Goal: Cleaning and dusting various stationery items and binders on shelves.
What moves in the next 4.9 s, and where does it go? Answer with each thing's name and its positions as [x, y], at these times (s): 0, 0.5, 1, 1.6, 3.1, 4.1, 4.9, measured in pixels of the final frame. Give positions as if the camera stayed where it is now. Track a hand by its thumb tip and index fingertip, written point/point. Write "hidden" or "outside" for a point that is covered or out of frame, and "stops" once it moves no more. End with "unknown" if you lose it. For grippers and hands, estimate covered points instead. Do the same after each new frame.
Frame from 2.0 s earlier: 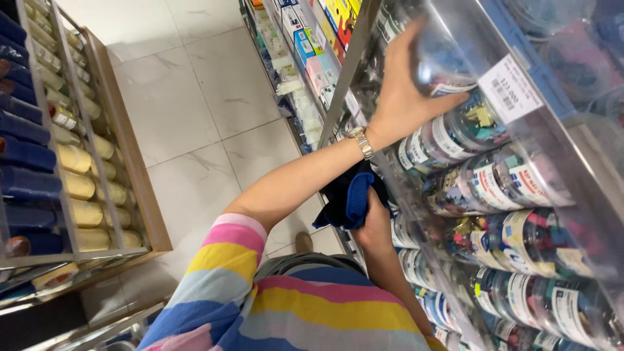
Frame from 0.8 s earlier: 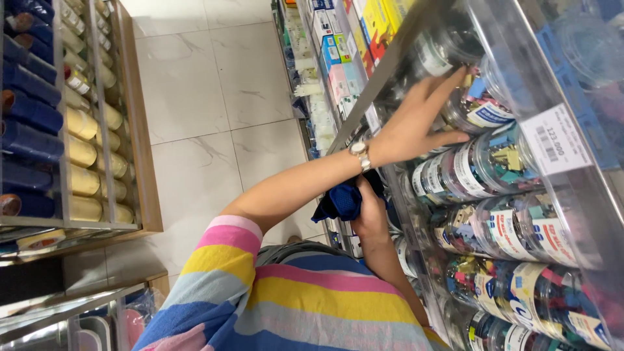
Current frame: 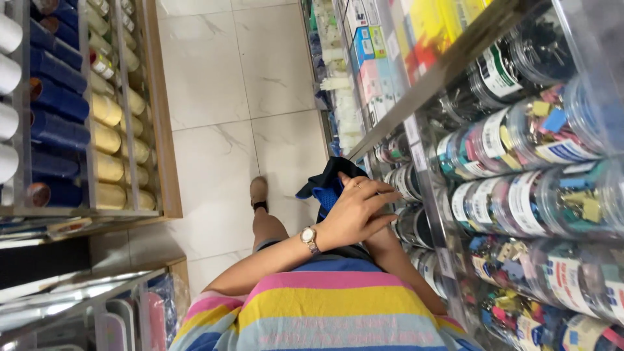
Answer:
blue and black cleaning cloth: [329, 183] [324, 154] [287, 125] [269, 111] [293, 91] [356, 112] [321, 74]
left hand: [393, 219]/[401, 196] [373, 189]/[378, 173] [308, 140]/[313, 127] [289, 138]/[300, 126] unknown
right hand: [362, 197]/[348, 178] [350, 173]/[338, 157] [328, 156]/[319, 143] [289, 138]/[282, 127] [290, 117]/[296, 114] [328, 122]/[339, 118] [292, 78]/[305, 76]

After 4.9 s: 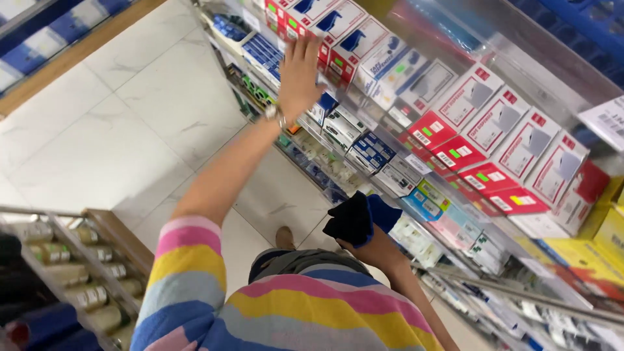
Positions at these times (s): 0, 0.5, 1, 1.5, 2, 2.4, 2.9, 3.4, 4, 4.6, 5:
blue and black cleaning cloth: [359, 217] [351, 232] [356, 232] [340, 216] [359, 151] [387, 155] [393, 157] [379, 128] [341, 187] [354, 211] [360, 222]
red and white tape dispenser box: [333, 23] [333, 23] [331, 21] [342, 25] [336, 165] [349, 145] [302, 117] [307, 137] [324, 16] [339, 7] [362, 21]
left hand: [326, 83]/[319, 38] [311, 57]/[360, 9] [309, 55]/[361, 13] [315, 97]/[366, 19] [321, 202]/[368, 153] [345, 203]/[320, 126] [315, 167]/[298, 127] [324, 181]/[303, 143] [333, 54]/[301, 25] [336, 34]/[310, 13] [341, 49]/[313, 17]
right hand: [340, 243]/[343, 228] [325, 246]/[335, 232] [327, 243]/[338, 230] [360, 207]/[349, 201] [384, 167]/[357, 149] [406, 161]/[382, 140] [409, 176]/[404, 152] [358, 156]/[349, 145] [351, 187]/[349, 176] [360, 211]/[359, 205] [365, 223]/[366, 220]

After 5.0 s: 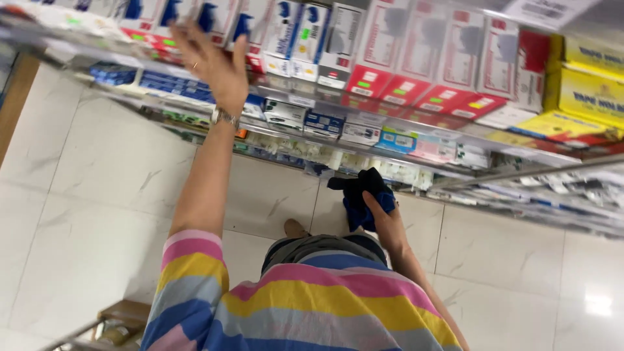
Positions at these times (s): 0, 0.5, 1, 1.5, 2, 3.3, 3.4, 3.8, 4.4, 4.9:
blue and black cleaning cloth: [365, 197] [554, 144] [448, 121] [327, 85] [229, 63] [601, 99] [559, 82] [557, 95] [375, 78] [420, 36]
left hand: [241, 39]/[189, 22] [227, 71]/[192, 56] [272, 66]/[236, 44] [260, 118]/[226, 107] [283, 255]/[262, 255] [371, 95]/[339, 54] [374, 94]/[346, 57] [378, 93]/[348, 58] [378, 102]/[341, 57] [393, 95]/[356, 54]
right hand: [370, 196]/[368, 190] [505, 134]/[518, 127] [395, 124]/[414, 133] [289, 112]/[291, 97] [218, 85]/[211, 76] [533, 70]/[547, 53] [500, 84]/[516, 69] [568, 74]/[577, 61] [369, 128]/[382, 124] [397, 46]/[413, 44]

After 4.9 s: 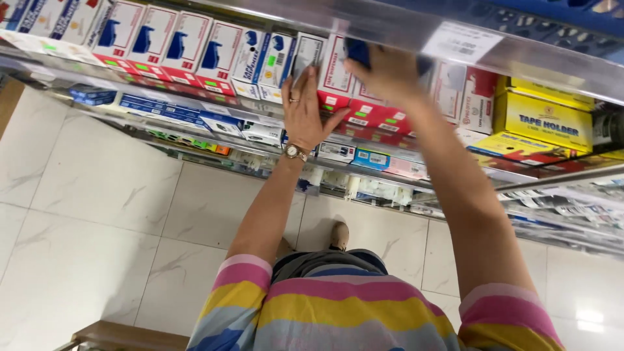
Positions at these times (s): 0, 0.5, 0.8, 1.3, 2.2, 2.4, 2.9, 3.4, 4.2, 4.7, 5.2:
blue and black cleaning cloth: [375, 54] [334, 66] [334, 33] [210, 143] [138, 105] [152, 7] [164, 224] outside outside outside [57, 1]
left hand: [348, 110]/[308, 70] [349, 112]/[305, 75] [317, 97]/[238, 67] [299, 99]/[270, 77] [318, 93]/[254, 74] [317, 98]/[254, 74] [318, 94]/[247, 71] [314, 93]/[258, 65] [283, 138]/[266, 107] [277, 138]/[224, 102] [253, 131]/[216, 110]
right hand: [352, 63]/[370, 61] [343, 79]/[345, 60] [324, 37]/[326, 18] [248, 125]/[210, 127] [195, 92]/[149, 88] [178, 16]/outside [171, 180]/[142, 194] outside outside [82, 55]/[43, 64] outside

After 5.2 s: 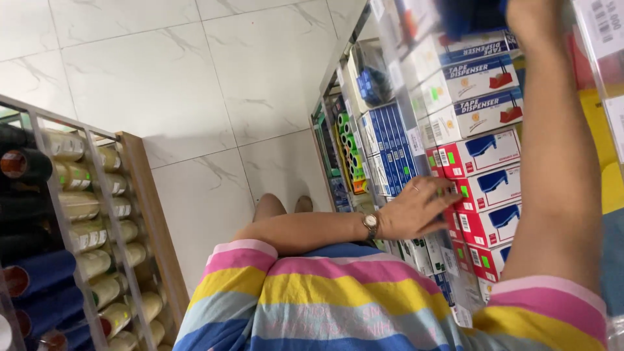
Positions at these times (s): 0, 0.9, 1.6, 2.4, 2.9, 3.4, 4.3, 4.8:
blue and black cleaning cloth: [473, 16] [379, 178] [373, 189] [380, 60] [389, 89] [394, 106] [349, 164] [360, 183]
blue and white one-hole punch box: hidden [399, 82] [382, 71] [341, 92] [365, 81] [363, 98] [341, 63] [392, 73]
left hand: [446, 226]/[459, 194] [396, 103]/[391, 69] [374, 90]/[369, 55] [342, 127]/[332, 73] [347, 135]/[326, 87] [345, 142]/[328, 93] [342, 82]/[333, 51] [397, 88]/[394, 54]
right hand: outside/[506, 0] [405, 217]/[398, 188] [396, 207]/[404, 201] [349, 94]/[366, 69] [372, 103]/[390, 84] [378, 115]/[382, 102] [354, 166]/[359, 159] [367, 189]/[376, 185]

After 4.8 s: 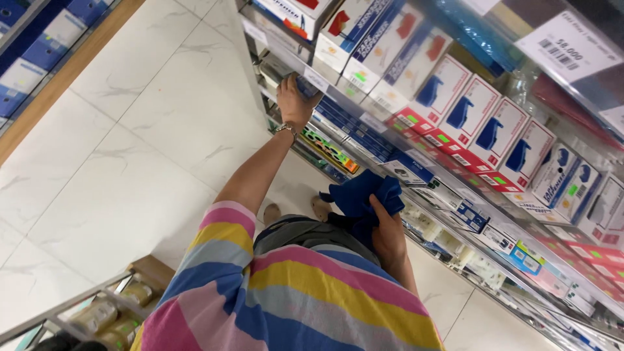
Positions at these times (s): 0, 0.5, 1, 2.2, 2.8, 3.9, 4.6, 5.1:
blue and black cleaning cloth: [365, 197] [366, 201] [356, 195] [326, 204] [325, 211] [328, 164] [357, 190] [370, 166]
blue and white one-hole punch box: hidden [312, 93] [270, 134] [336, 245] [358, 255] [354, 302] [326, 199] [317, 80]
left hand: [320, 94]/[294, 73] [312, 104]/[305, 82] [269, 143]/[246, 131] [357, 269]/[340, 277] [370, 282]/[342, 288] [374, 312]/[343, 324] [336, 209]/[309, 204] [327, 94]/[302, 74]
right hand: [375, 198]/[377, 186] [375, 203]/[374, 192] [363, 195]/[361, 182] [341, 201]/[325, 201] [365, 210]/[340, 207] [329, 169]/[321, 172] [358, 173]/[349, 179] [376, 151]/[367, 154]

